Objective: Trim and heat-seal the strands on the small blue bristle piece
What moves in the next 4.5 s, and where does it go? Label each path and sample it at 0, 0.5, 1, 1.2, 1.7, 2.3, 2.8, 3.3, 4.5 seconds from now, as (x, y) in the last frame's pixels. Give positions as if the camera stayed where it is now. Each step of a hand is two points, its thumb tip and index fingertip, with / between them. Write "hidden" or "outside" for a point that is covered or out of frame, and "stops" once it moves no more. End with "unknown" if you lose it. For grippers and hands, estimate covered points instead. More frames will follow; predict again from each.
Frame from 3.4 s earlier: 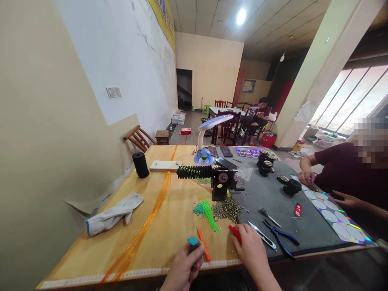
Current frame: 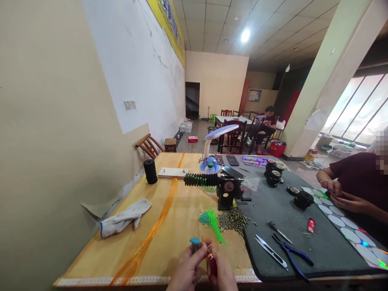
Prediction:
small blue bristle piece: (195, 243) (194, 243) (195, 247) (194, 248) (195, 250) (195, 250) (156, 265) outside (197, 278)
red lighter: hidden hidden (240, 247) (247, 253) stops
left hand: (208, 244)/(209, 244) (207, 243)/(206, 243) (207, 248)/(203, 250) (207, 249)/(205, 251) (207, 253)/(206, 253) (206, 250)/(206, 254) (169, 263)/(171, 266) (170, 289)/outside (206, 281)/(205, 290)

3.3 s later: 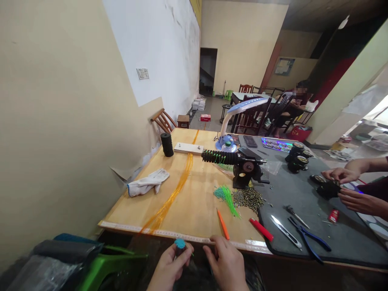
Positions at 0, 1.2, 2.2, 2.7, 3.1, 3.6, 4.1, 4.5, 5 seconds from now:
small blue bristle piece: (179, 246) (217, 244) hidden hidden hidden (200, 225) stops
left hand: (191, 247)/(192, 250) (226, 249)/(224, 255) unknown
right hand: (209, 245)/(210, 242) (239, 240)/(244, 245) (231, 235)/(227, 239) (237, 223)/(236, 226) (234, 222)/(234, 226) (212, 241)/(212, 248) (207, 239)/(209, 245) stops

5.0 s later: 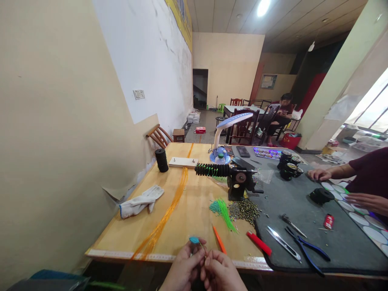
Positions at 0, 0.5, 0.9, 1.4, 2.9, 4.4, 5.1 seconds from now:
small blue bristle piece: (194, 242) (194, 242) (194, 242) (194, 242) (191, 231) (187, 226) (189, 227)
left hand: (204, 249)/(204, 243) (204, 247)/(204, 241) (205, 248)/(204, 241) (206, 248)/(204, 240) (201, 234)/(199, 230) (197, 227)/(195, 224) (198, 229)/(195, 227)
right hand: (203, 256)/(204, 264) (203, 256)/(204, 263) (205, 256)/(205, 262) (206, 254)/(204, 262) (201, 248)/(204, 249) (195, 241)/(200, 242) (198, 237)/(201, 236)

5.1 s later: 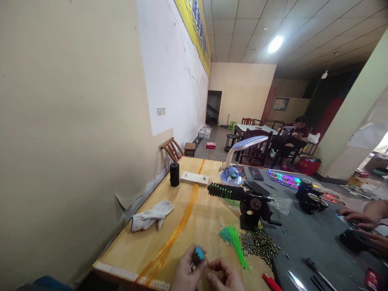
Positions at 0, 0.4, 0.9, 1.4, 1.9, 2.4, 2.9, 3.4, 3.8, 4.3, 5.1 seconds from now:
small blue bristle piece: (198, 255) (213, 277) (210, 265) (210, 274) (213, 278) (214, 279) (213, 277) (214, 275) (220, 279) (222, 282) (218, 278)
red lighter: (272, 283) (272, 283) (272, 283) (272, 283) (272, 283) (272, 283) (272, 283) (272, 277) outside outside (267, 290)
left hand: (208, 259)/(205, 255) (212, 289)/(219, 281) (223, 269)/(219, 267) (221, 276)/(215, 285) (221, 281)/outside (223, 282)/outside (222, 280)/(217, 288) (223, 280)/(218, 287) (226, 284)/outside (227, 287)/outside (228, 285)/outside
right hand: (207, 270)/(210, 269) (207, 247)/(209, 251) (222, 261)/(219, 262) (232, 284)/(227, 265) (228, 288)/(224, 265) (228, 288)/(224, 267) (249, 284)/(245, 269) (267, 278)/(264, 280) (237, 270)/outside (238, 271)/outside (262, 271)/(263, 284)

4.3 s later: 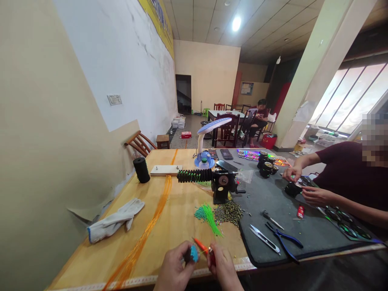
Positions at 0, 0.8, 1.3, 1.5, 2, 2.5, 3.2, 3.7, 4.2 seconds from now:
small blue bristle piece: (193, 254) (190, 252) (190, 251) (190, 253) (187, 249) (188, 248) (190, 249) (190, 250) (188, 247)
red lighter: (212, 257) (231, 246) (241, 239) stops
left hand: (198, 256)/(198, 262) (199, 254)/(195, 261) (201, 250)/(198, 257) (201, 253)/(197, 258) (199, 248)/(197, 253) (196, 248)/(195, 261) (197, 249)/(195, 262) (197, 250)/(196, 262) (195, 249)/(192, 260)
right hand: (209, 239)/(208, 263) (230, 232)/(232, 241) (208, 245)/(205, 246) (204, 245)/(204, 252) (201, 249)/(199, 248) (200, 245)/(201, 251) (198, 245)/(201, 251) (195, 246)/(198, 252) (199, 250)/(199, 248)

